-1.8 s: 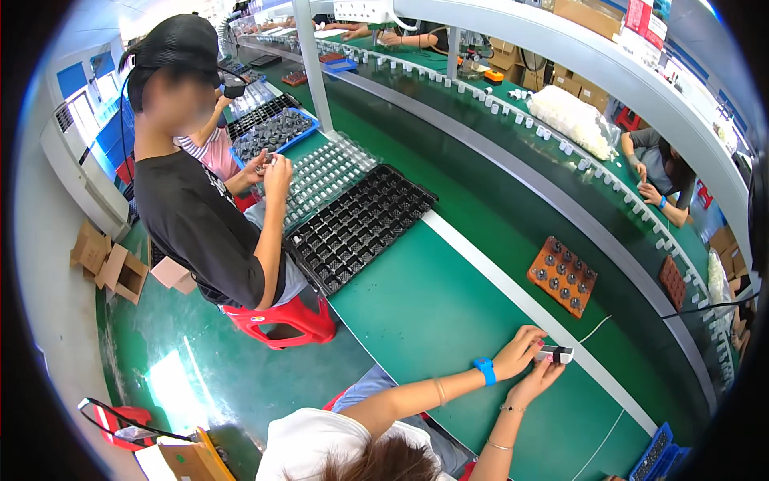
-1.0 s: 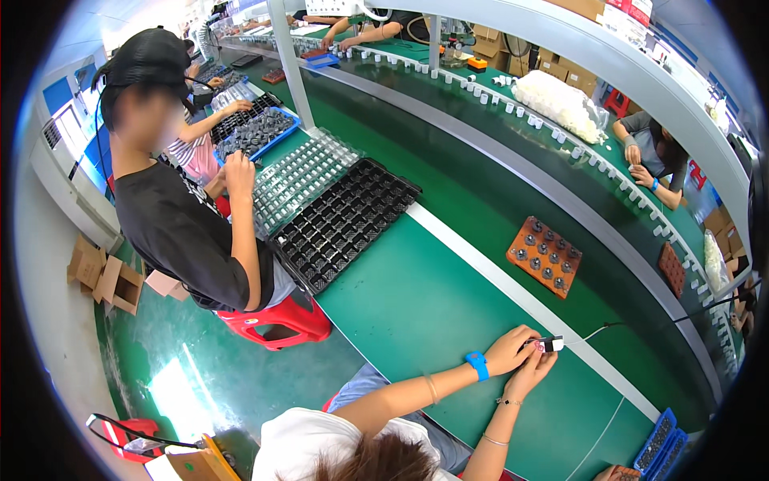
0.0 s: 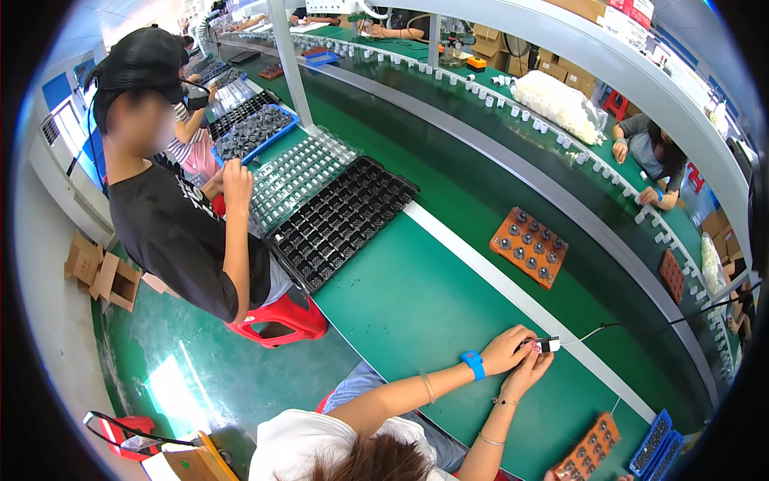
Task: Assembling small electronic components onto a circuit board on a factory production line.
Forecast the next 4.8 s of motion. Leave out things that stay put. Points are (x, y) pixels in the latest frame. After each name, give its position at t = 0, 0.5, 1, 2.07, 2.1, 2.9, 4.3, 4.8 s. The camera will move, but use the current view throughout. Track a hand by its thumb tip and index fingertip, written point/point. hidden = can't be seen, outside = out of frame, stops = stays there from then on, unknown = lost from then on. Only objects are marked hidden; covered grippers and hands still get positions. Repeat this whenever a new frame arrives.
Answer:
white corded tester with black tape: (547, 345) (540, 347) (530, 341) (550, 437) (549, 433) (518, 429) (499, 436) (529, 439)
orange twelve-slot fixture tray: (588, 450) (588, 450) (588, 450) (538, 402) (531, 399) (502, 389) stops
small round circuit board: hidden hidden hidden (491, 397) (491, 397) (468, 395) hidden hidden
left hand: (530, 345)/(533, 338) (523, 345)/(527, 339) (515, 330)/(517, 331) (484, 391)/(490, 391) (473, 391)/(478, 391) (456, 405)/(462, 399) (484, 425)/(495, 414) (484, 423)/(497, 415)
right hand: (537, 349)/(545, 342) (525, 350)/(536, 343) (522, 344)/(536, 338) (542, 436)/(556, 434) (541, 431)/(556, 429) (505, 430)/(526, 419) (490, 435)/(505, 423) (518, 440)/(535, 430)

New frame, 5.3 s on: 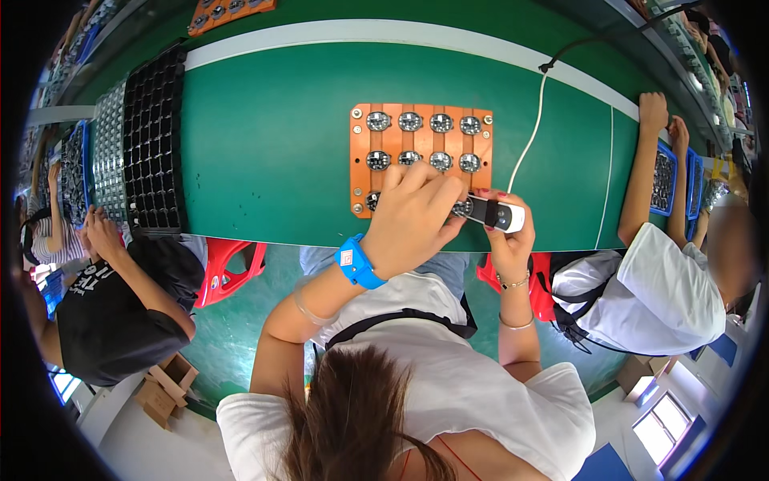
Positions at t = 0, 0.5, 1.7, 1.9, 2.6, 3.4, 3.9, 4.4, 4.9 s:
white corded tester with black tape: (497, 215) (520, 211) (510, 170) (542, 161) (510, 138) (500, 139) (520, 157) (484, 178) (502, 178)
small round circuit board: (470, 125) (470, 125) (470, 125) (470, 125) (481, 132) (486, 134) stops
small round circuit board: (441, 123) (441, 123) (441, 123) (441, 123) (452, 127) (468, 133) (441, 126) stops
small round circuit board: (440, 161) (440, 161) hidden hidden hidden hidden hidden (453, 173) (438, 166)
left hand: (455, 217)/(460, 199) (471, 212)/(473, 199) (479, 177)/(483, 156) (469, 177)/(477, 151) (478, 144)/(483, 117) (468, 146)/(477, 110) (441, 155)/(441, 123) (454, 186)/(453, 160) (417, 180)/(421, 149)
right hand: (485, 222)/(498, 195) (509, 219)/(523, 193) (500, 178)/(509, 152) (531, 171)/(540, 146) (502, 147)/(510, 121) (486, 149)/(497, 121) (507, 167)/(522, 139) (475, 190)/(482, 161) (486, 189)/(501, 160)

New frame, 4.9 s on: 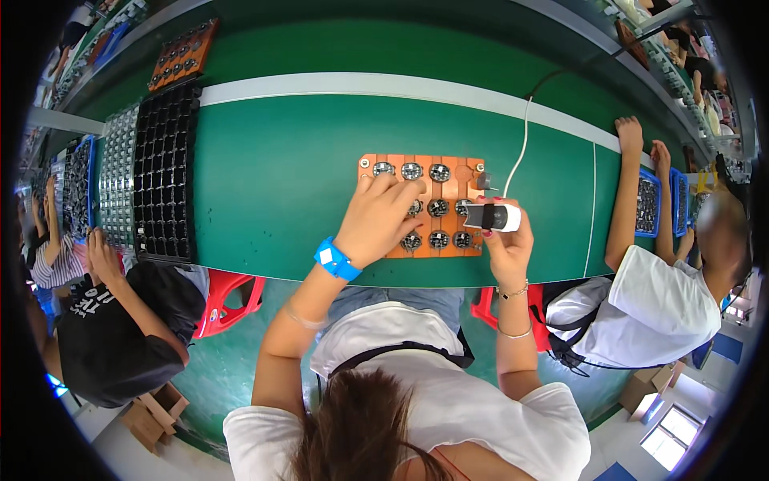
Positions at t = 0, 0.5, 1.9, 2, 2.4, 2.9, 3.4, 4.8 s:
white corded tester with black tape: (494, 216) (456, 220) (472, 180) (459, 181) (445, 188) (466, 207) (433, 217) (540, 197)
orange twelve-slot fixture tray: (421, 206) (421, 206) (421, 206) (421, 206) (421, 206) (421, 206) (421, 206) (432, 151)
small round circuit board: (415, 207) (429, 214) (413, 206) (413, 206) (413, 206) (413, 206) hidden hidden
small round circuit board: (383, 170) (383, 170) (386, 169) (389, 170) (409, 182) (386, 171) (386, 171) hidden
small round circuit board: (385, 205) (385, 205) (385, 205) (385, 205) (385, 205) (386, 206) (406, 215) hidden
left hand: (419, 221)/(423, 193) (430, 228)/(430, 197) (389, 180)/(391, 145) (392, 182)/(394, 145) (415, 200)/(415, 154) (386, 216)/(378, 197) (406, 232)/(392, 216) (431, 195)/(417, 143)
right hand: (480, 227)/(493, 200) (450, 229)/(454, 202) (464, 191)/(475, 163) (452, 194)/(459, 165) (438, 199)/(441, 170) (456, 216)/(464, 190) (429, 229)/(427, 201) (537, 205)/(549, 189)

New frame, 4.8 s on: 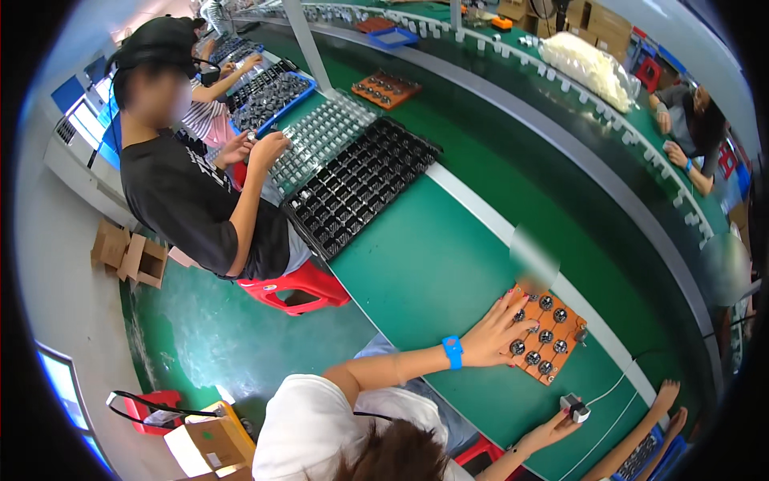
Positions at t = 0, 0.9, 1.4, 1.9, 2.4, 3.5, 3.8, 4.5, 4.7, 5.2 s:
white corded tester with black tape: (574, 409) (570, 396) (549, 333) (544, 337) (531, 331) (540, 335) (550, 350) (575, 472) (586, 466) (588, 390)
orange twelve-slot fixture tray: (542, 334) (589, 247) (580, 232) stops
blue tray of round circuit boards: (639, 455) (639, 455) (639, 455) (639, 455) (639, 455) (639, 455) (639, 455) (598, 420) (580, 409) (515, 386)
left hand: (514, 361)/(536, 323) (575, 281)/(588, 248) (536, 335)/(543, 316) (530, 338)/(540, 326) (526, 334)/(533, 324) (528, 335)/(542, 326) (532, 326)/(540, 322) (581, 397)/(576, 395) (548, 398)/(544, 398) (469, 432)/(471, 430)
right hand: (568, 413)/(583, 407) (565, 400)/(581, 392) (540, 342)/(555, 331) (528, 344)/(541, 337) (521, 340)/(534, 330) (527, 343)/(544, 335) (539, 356)/(555, 348) (569, 472)/(583, 468) (580, 466)/(589, 465) (584, 398)/(593, 384)

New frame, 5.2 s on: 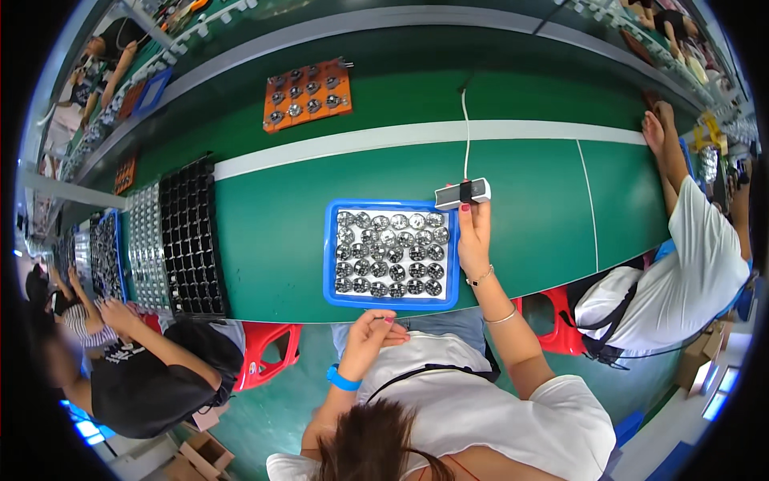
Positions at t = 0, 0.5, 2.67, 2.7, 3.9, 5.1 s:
white corded tester with black tape: (464, 194) (485, 218) (493, 227) (492, 230) (471, 255) (491, 246)
left hand: (387, 319)/(392, 314) (438, 229)/(435, 223) (443, 240)/(441, 232) (440, 244)/(438, 236) (449, 262)/(447, 253) (438, 276)/(439, 261)
right hand: (464, 205)/(466, 183) (478, 228)/(481, 205) (488, 236)/(492, 215) (485, 240)/(489, 219) (470, 265)/(470, 243) (487, 256)/(488, 237)

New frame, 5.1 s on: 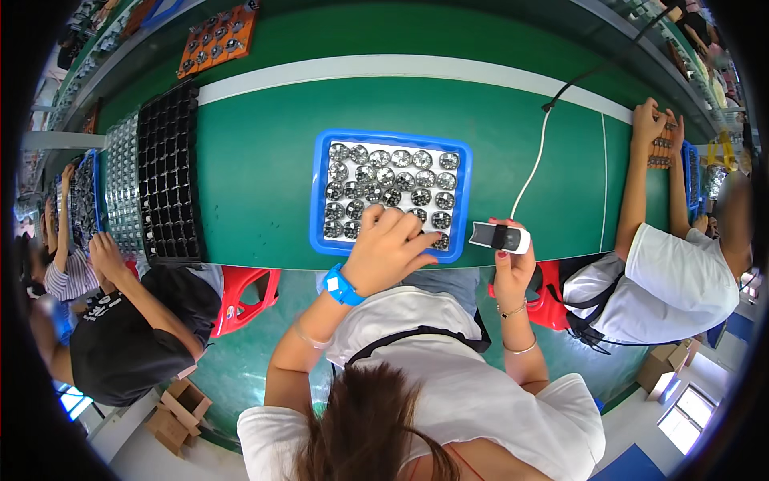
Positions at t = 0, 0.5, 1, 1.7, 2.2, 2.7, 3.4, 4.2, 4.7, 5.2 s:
white corded tester with black tape: (501, 237) (441, 250) (469, 223) (473, 211) (447, 203) (479, 178) (487, 169) (461, 158) (470, 156) (451, 158)
left hand: (429, 259)/(433, 242) (414, 254)/(414, 249) (412, 230)/(406, 221) (411, 231)/(410, 223) (419, 213)/(419, 207) (417, 193)/(412, 187) (413, 188)/(414, 179) (419, 168)/(418, 159) (388, 163)/(390, 154) (401, 165)/(400, 157)
right hand: (493, 249)/(500, 224) (442, 258)/(441, 235) (464, 235)/(469, 210) (471, 222)/(474, 198) (446, 214)/(447, 186) (478, 192)/(482, 166) (482, 184)/(488, 156) (459, 172)/(466, 145) (466, 168)/(479, 137) (441, 174)/(454, 145)

